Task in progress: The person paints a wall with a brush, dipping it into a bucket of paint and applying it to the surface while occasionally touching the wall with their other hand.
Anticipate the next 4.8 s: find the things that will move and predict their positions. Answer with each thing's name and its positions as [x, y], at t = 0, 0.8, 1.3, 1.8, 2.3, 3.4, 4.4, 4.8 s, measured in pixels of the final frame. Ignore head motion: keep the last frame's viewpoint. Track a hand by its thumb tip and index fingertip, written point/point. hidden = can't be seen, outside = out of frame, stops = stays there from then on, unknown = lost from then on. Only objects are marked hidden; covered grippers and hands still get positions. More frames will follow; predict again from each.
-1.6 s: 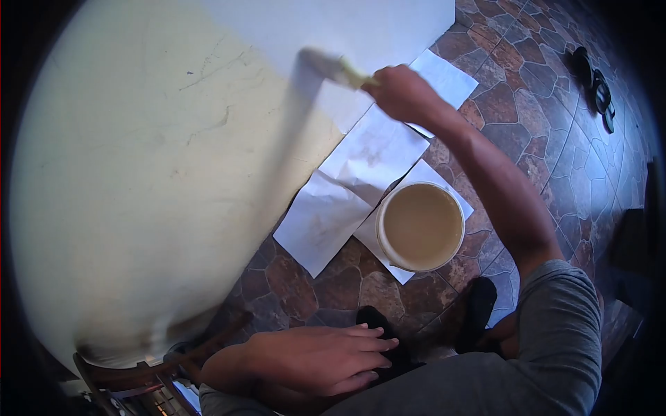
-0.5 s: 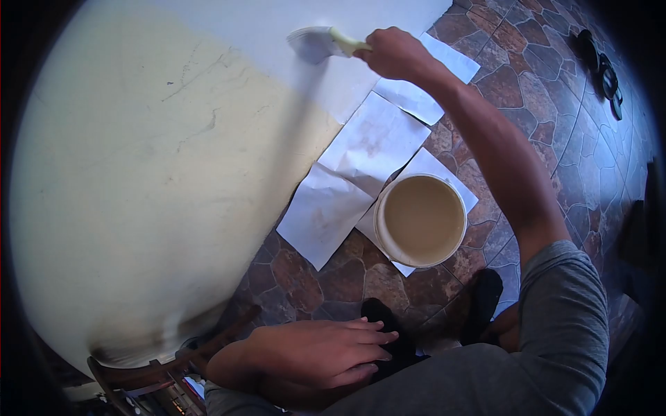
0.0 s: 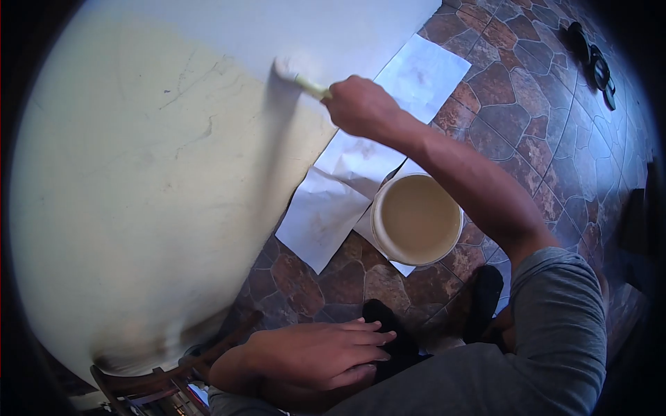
paintbrush with pale green handle: [299, 79] [316, 78] [380, 35] [341, 131] [407, 56] [384, 74] [407, 69] [375, 94]
left hand: [372, 373]/[384, 354] [368, 372]/[382, 353] [360, 368]/[379, 349] [362, 354]/[378, 337] [355, 352]/[373, 334] [361, 346]/[377, 328] [363, 339]/[377, 323] [358, 339]/[394, 315]
right hand: [326, 102]/[340, 108] [341, 102]/[354, 106] [391, 50]/[404, 59] [364, 138]/[373, 137] [408, 73]/[416, 81] [387, 92]/[393, 96] [409, 83]/[420, 91] [376, 100]/[382, 111]

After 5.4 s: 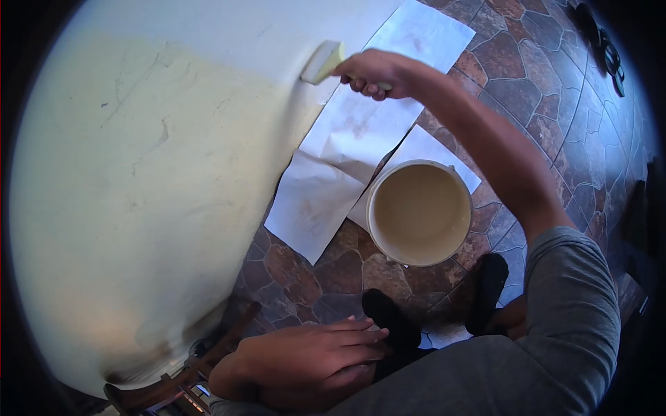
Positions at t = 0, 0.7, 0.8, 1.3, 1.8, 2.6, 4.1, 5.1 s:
paintbrush with pale green handle: [332, 63] [351, 97] [347, 91] [212, 25] [345, 88] [282, 30] outside outside
left hand: [362, 374]/[381, 350] [360, 381]/[385, 350] [360, 388]/[378, 362] [364, 388]/[380, 363] [365, 401]/[396, 370] [363, 408]/[388, 383] outside/[384, 394] outside/[376, 395]
right hand: [331, 71]/[345, 82] [357, 98]/[368, 117] [348, 92]/[359, 109] [254, 12]/[279, 55] [353, 93]/[371, 110] outside/[203, 29] outside [318, 9]/[339, 9]

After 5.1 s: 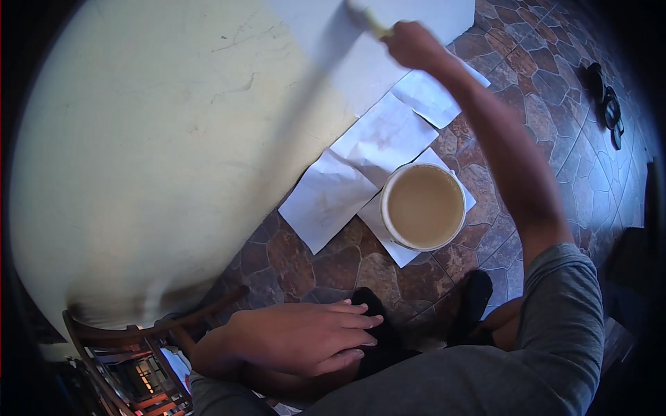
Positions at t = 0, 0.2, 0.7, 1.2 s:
paintbrush with pale green handle: [368, 21] [335, 55] [391, 6] [341, 13]
left hand: [354, 358]/[373, 339] [359, 356]/[377, 336] [354, 348]/[376, 328] [363, 346]/[380, 326]
right hand: [383, 40]/[395, 44] [353, 69]/[368, 74] [401, 16]/[415, 26] [367, 28]/[382, 31]

